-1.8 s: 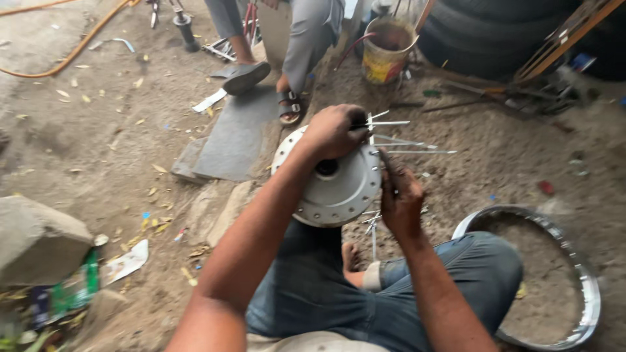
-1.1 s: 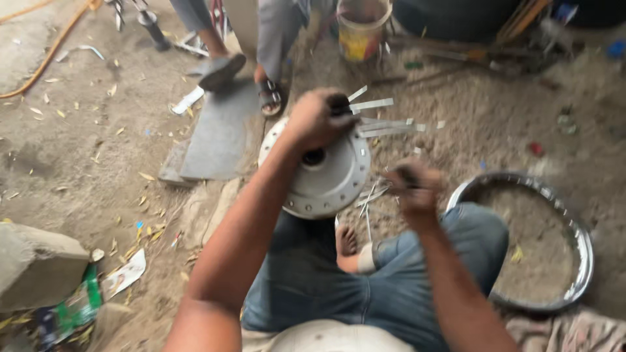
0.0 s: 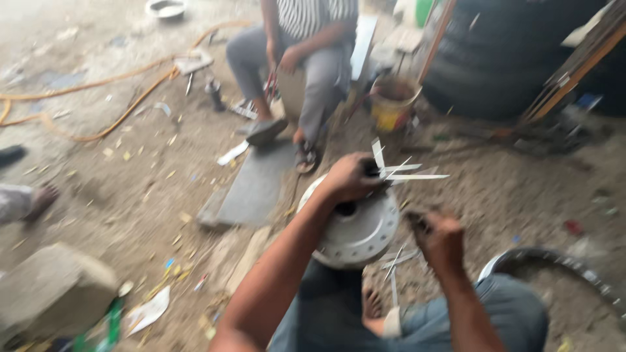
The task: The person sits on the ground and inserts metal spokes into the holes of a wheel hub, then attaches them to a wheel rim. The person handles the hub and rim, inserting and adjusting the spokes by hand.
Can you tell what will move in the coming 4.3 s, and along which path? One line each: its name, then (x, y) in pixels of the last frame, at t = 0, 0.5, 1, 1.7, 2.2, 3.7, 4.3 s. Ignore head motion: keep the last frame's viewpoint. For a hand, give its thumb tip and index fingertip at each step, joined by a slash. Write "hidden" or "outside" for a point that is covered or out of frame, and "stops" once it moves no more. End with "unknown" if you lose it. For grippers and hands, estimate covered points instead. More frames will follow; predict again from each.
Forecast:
silver wheel hub: (348, 217) (324, 261) (334, 226) (333, 223) (332, 227) (331, 225) (325, 226)
left hand: (383, 185)/(375, 174) (359, 196)/(359, 179) (375, 194)/(364, 182) (374, 189)/(369, 177) (359, 184)/(366, 173) (361, 182)/(365, 171) (366, 190)/(369, 180)
right hand: (404, 215)/(409, 207) (378, 236)/(389, 215) (371, 219)/(373, 210) (442, 190)/(455, 195) (393, 219)/(396, 213) (370, 208)/(366, 190) (361, 229)/(361, 215)

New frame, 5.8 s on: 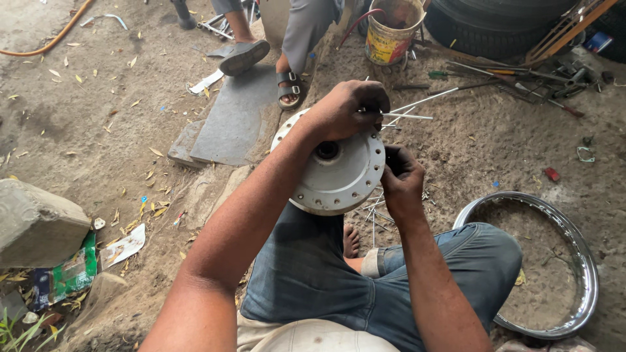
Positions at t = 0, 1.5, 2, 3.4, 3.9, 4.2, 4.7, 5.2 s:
thin metal spoke: hidden hidden (406, 162) (382, 145) hidden hidden hidden hidden
left hand: (379, 119)/(382, 110) (380, 121)/(381, 108) (378, 126)/(383, 117) (371, 119)/(381, 113) (372, 122)/(381, 114) (372, 121)/(382, 114) (375, 123)/(383, 115) (368, 132)/(365, 126)
right hand: (375, 157)/(374, 150) (384, 154)/(380, 149) (436, 158)/(438, 159) (381, 150)/(386, 145) (372, 148)/(376, 132) (369, 148)/(373, 135) (371, 146)/(376, 140) (390, 153)/(400, 155)

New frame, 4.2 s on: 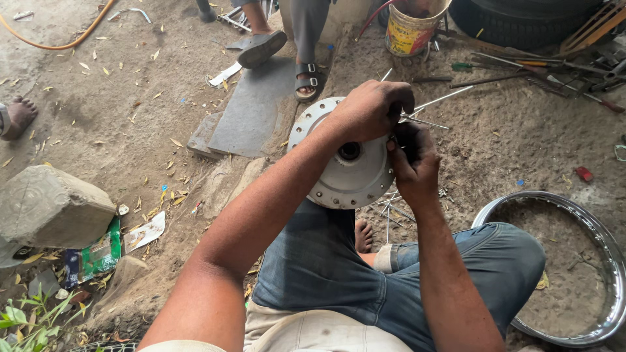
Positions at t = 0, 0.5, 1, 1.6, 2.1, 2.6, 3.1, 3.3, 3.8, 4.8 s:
silver wheel hub: (344, 154) (344, 154) (338, 154) (345, 159) (340, 159) (343, 164) (352, 171) (352, 169) (355, 168) (347, 172)
left hand: (396, 115)/(407, 108) (399, 117)/(408, 109) (391, 126)/(388, 119) (424, 132)/(411, 125) (415, 129)/(408, 121) (428, 126)/(419, 120) (440, 138)/(428, 129) (430, 135)/(421, 125) (404, 141)/(402, 134) (412, 150)/(401, 136)
right hand: (391, 142)/(397, 129) (394, 140)/(400, 135) (414, 148)/(424, 151) (401, 155)/(389, 162) (431, 148)/(444, 138) (406, 164)/(410, 148) (415, 158)/(414, 162) (410, 158)/(414, 143) (403, 161)/(395, 162) (397, 159)/(396, 147)

